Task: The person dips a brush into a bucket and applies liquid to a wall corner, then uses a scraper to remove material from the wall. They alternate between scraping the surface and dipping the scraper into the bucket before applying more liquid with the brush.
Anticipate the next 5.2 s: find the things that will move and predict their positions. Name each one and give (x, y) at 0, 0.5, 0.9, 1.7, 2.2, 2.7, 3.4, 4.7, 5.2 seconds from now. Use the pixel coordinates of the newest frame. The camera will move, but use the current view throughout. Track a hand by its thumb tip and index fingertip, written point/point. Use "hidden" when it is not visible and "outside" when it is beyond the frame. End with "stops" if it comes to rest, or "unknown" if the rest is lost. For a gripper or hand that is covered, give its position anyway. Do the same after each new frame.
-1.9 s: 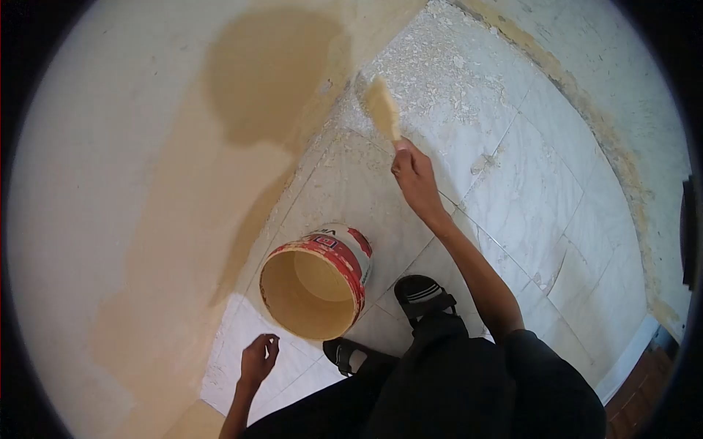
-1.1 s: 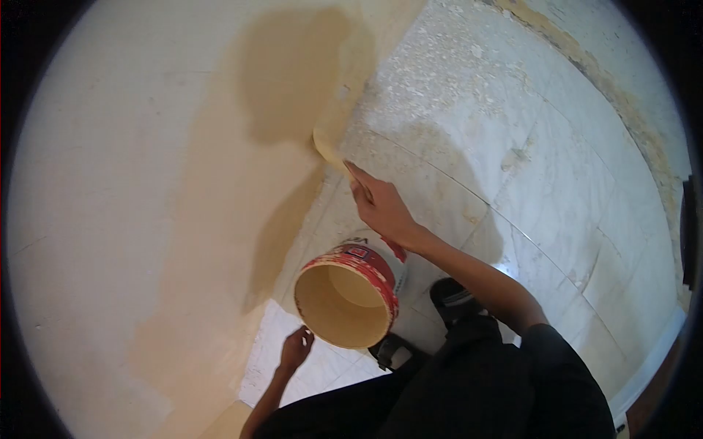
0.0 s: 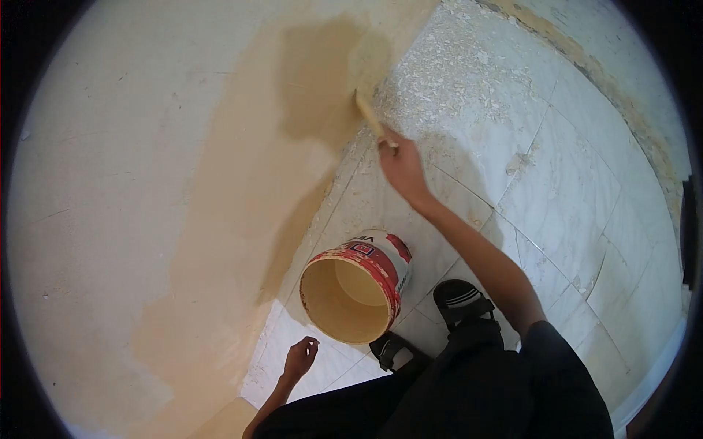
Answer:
wide paint brush coated in beige paint: (371, 117) (327, 191) (423, 50) (412, 42) (354, 150) (432, 5) (354, 130) (334, 260) (334, 308)
left hand: (316, 344)/(315, 343) (313, 337)/(314, 335) (317, 341)/(318, 340) (319, 342)/(318, 341) (317, 334)/(317, 334) (324, 348)/(325, 346) (321, 340)/(321, 338) (329, 344)/(314, 322) (355, 343)/(319, 303)
right hand: (381, 141)/(381, 121) (354, 194)/(341, 186) (430, 72)/(426, 67) (431, 55)/(424, 54) (383, 155)/(373, 139) (444, 17)/(435, 9) (385, 136)/(369, 133) (384, 263)/(370, 242) (350, 304)/(340, 293)

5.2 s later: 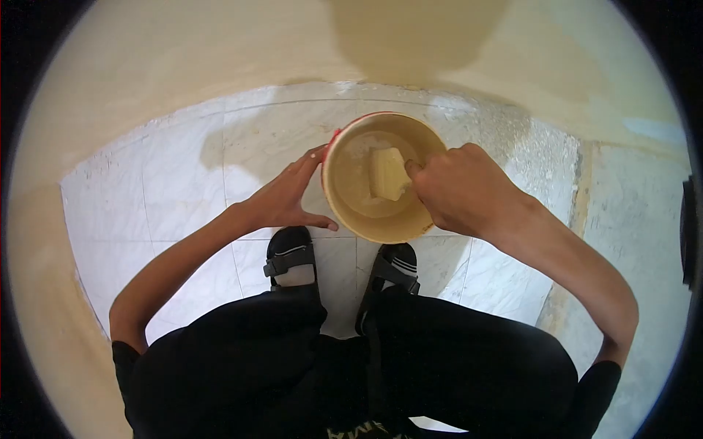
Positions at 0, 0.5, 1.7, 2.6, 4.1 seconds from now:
wide paint brush coated in beige paint: (393, 175) (380, 175) (433, 211) (528, 133) (459, 106)
left hand: (338, 226)/(335, 147) (340, 222)/(336, 145) (309, 254)/(313, 246) (308, 239)/(310, 227) (308, 236)/(310, 224)
right hand: (436, 193)/(425, 172) (421, 195)/(406, 175) (471, 233)/(441, 252) (522, 147)/(508, 150) (466, 131)/(456, 129)

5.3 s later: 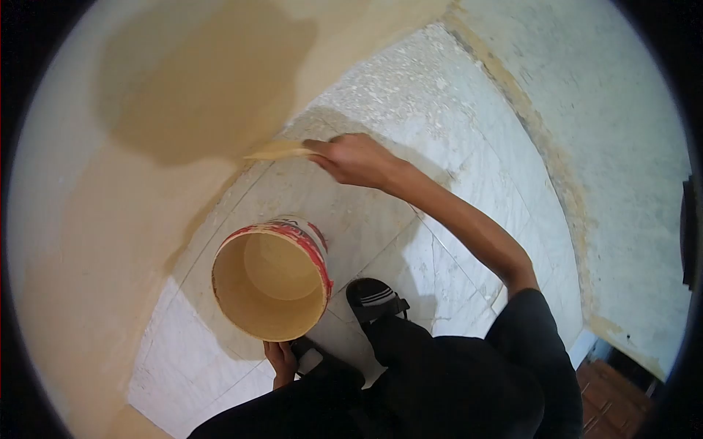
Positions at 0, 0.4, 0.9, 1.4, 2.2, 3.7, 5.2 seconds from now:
wide paint brush coated in beige paint: (282, 150) (398, 49) (379, 56) (344, 81) (364, 79) (356, 85) (256, 287)
right hand: (317, 161)/(307, 147) (414, 63)/(410, 62) (381, 67)/(381, 77) (370, 90)/(369, 87) (375, 90)/(369, 99) (368, 98)/(366, 107) (287, 278)/(267, 274)

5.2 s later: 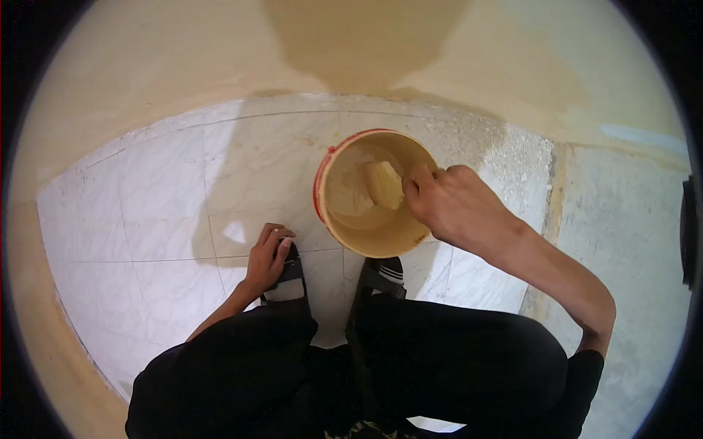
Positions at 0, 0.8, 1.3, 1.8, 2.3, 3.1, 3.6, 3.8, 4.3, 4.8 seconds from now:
wide paint brush coated in beige paint: (389, 185) (390, 196) (418, 222) (418, 220) (539, 165) (545, 153) (532, 147) (548, 141) (559, 147) (545, 142)
left hand: (286, 238)/(291, 233) (286, 240)/(292, 237) (289, 239)/(293, 234) (290, 243)/(287, 233) (313, 221)/(306, 209) (323, 210)/(317, 199) (317, 224)/(312, 213) (308, 229)/(304, 218) (307, 232)/(304, 222) (309, 243)/(307, 233)
right hand: (433, 203)/(421, 185) (428, 216)/(425, 198) (469, 242)/(449, 233) (450, 232)/(427, 256) (533, 192)/(522, 185) (542, 168)/(534, 162) (535, 168)/(532, 159) (551, 163)/(548, 155) (554, 153)/(546, 152) (541, 151)/(536, 147)

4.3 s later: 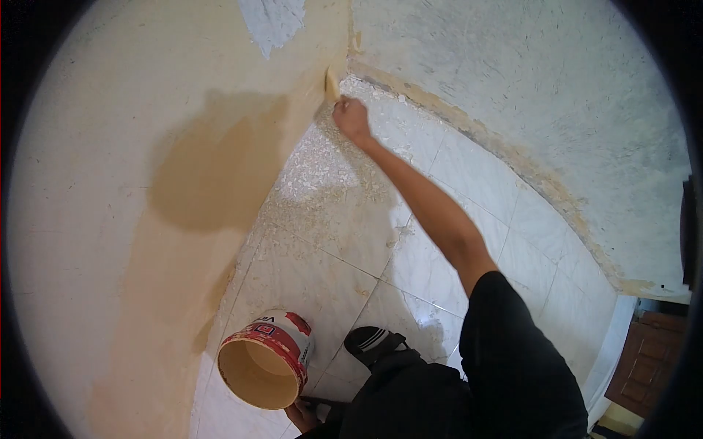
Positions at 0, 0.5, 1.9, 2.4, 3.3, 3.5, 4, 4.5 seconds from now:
wide paint brush coated in beige paint: (333, 88) (325, 104) (324, 241) (248, 364) (287, 307) (284, 302) (322, 292) (318, 286)
red and white paint bucket: (265, 360) (265, 360) (265, 360) (272, 342) (286, 301) (288, 293) (297, 289) (292, 291)
left hand: (283, 389)/(282, 381) (292, 392)/(291, 383) (296, 395)/(282, 381) (296, 368)/(247, 348) (314, 334)/(264, 317) (316, 326)/(264, 312) (318, 324)/(272, 304) (317, 356)/(314, 358)
right hand: (337, 101)/(337, 108) (332, 117)/(331, 117) (358, 252)/(341, 237) (268, 359)/(252, 355) (304, 298)/(296, 297) (306, 289)/(295, 289) (355, 283)/(335, 277) (350, 265)/(356, 286)

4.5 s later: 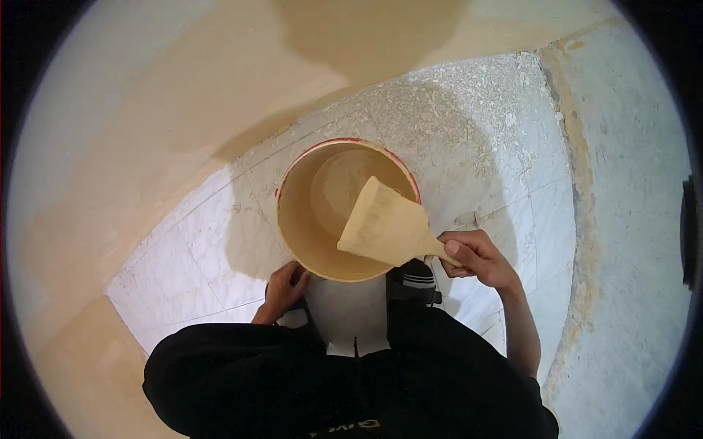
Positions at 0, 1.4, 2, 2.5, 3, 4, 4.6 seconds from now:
wide paint brush coated in beige paint: (395, 229) (569, 112) (560, 56) (563, 52) (550, 62) (490, 71) (551, 67)
left hand: (308, 272)/(303, 271) (319, 269)/(317, 265) (322, 267)/(318, 266) (321, 270)/(318, 266) (319, 268)/(315, 267) (324, 270)/(322, 266) (326, 271)/(324, 268)
right hand: (451, 241)/(433, 262) (556, 135)/(556, 133) (553, 62)/(539, 67) (553, 56)/(545, 66) (545, 68)/(529, 74) (501, 106)/(492, 112) (547, 80)/(538, 92)

